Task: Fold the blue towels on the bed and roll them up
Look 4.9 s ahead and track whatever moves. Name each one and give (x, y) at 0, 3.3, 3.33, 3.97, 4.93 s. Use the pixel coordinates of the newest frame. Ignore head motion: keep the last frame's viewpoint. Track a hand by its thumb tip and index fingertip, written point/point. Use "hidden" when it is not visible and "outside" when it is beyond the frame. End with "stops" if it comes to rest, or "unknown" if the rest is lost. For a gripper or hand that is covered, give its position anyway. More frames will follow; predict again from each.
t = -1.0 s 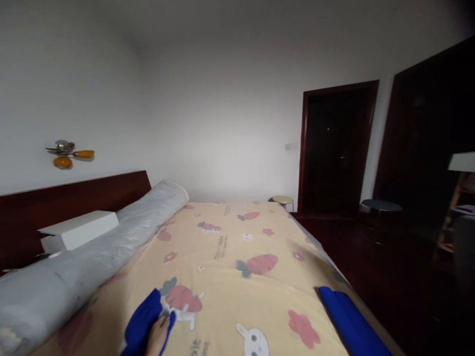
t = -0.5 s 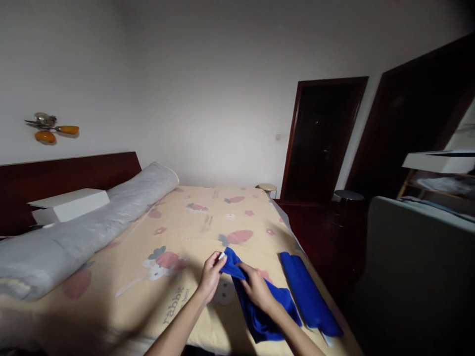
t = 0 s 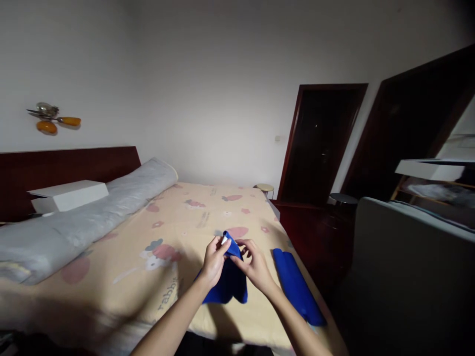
blue towel: (229, 277) (214, 284) (213, 277) (215, 280) (215, 283)
right hand: (233, 256)/(234, 244) (258, 257)/(261, 255) (251, 257)/(253, 254) (256, 266)/(259, 259) unknown

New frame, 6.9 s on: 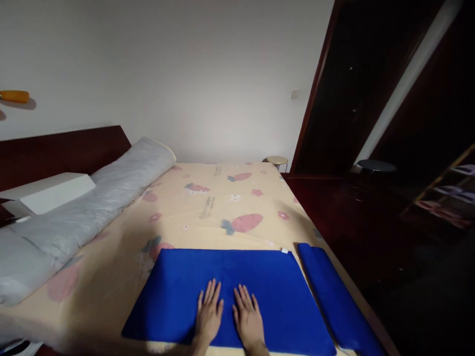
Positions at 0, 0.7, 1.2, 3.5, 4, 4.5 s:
left hand: (214, 303)/(217, 285) (222, 283)/(226, 268) (176, 257)/(172, 249) unknown
right hand: (237, 307)/(237, 290) (231, 289)/(227, 273) (279, 264)/(281, 252) unknown

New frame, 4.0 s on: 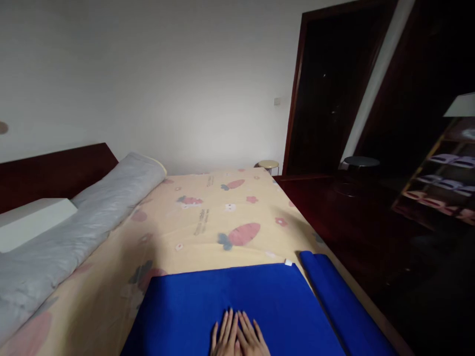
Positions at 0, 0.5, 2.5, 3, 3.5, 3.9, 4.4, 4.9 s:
blue towel: (229, 314) (226, 311) (225, 312) (218, 309) outside outside outside (218, 338)
left hand: (225, 336)/(230, 314) (190, 323)/(191, 302) (223, 262)/(224, 264) (160, 235)/(164, 234) (11, 288)/(68, 246) unknown
right hand: (242, 338)/(237, 317) (257, 325)/(256, 300) unknown

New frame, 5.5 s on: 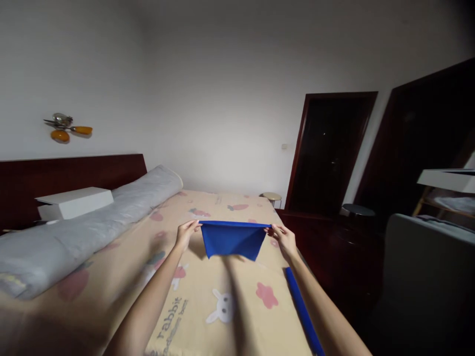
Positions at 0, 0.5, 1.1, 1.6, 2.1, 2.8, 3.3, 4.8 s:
blue towel: (233, 240) (231, 302) (229, 310) (230, 308) (230, 308) (230, 297) (230, 300) (228, 295)
right hand: (272, 225)/(270, 227) (269, 338)/(273, 348) outside (249, 351)/(251, 330) (249, 332)/(249, 311) (244, 305)/(244, 288) (250, 278)/(249, 273) (239, 278)/(240, 269)

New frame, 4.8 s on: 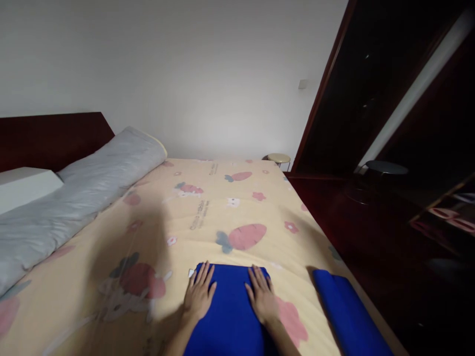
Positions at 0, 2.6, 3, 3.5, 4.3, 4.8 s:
blue towel: (229, 316) (231, 341) (230, 353) (230, 341) (233, 335) (230, 347)
left hand: (216, 285)/(217, 267) outside outside outside outside outside
right hand: (243, 287)/(244, 270) outside outside outside outside outside

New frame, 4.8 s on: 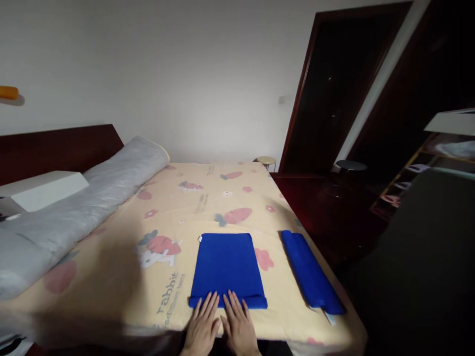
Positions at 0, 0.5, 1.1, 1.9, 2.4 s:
left hand: (215, 317)/(221, 297) (213, 315)/(214, 294) (212, 311)/(217, 293) (193, 303)/(201, 302) (190, 312)/(194, 310)
right hand: (227, 316)/(228, 295) (236, 316)/(238, 293) (251, 317)/(249, 297) (267, 304)/(262, 305) (272, 309)/(265, 304)

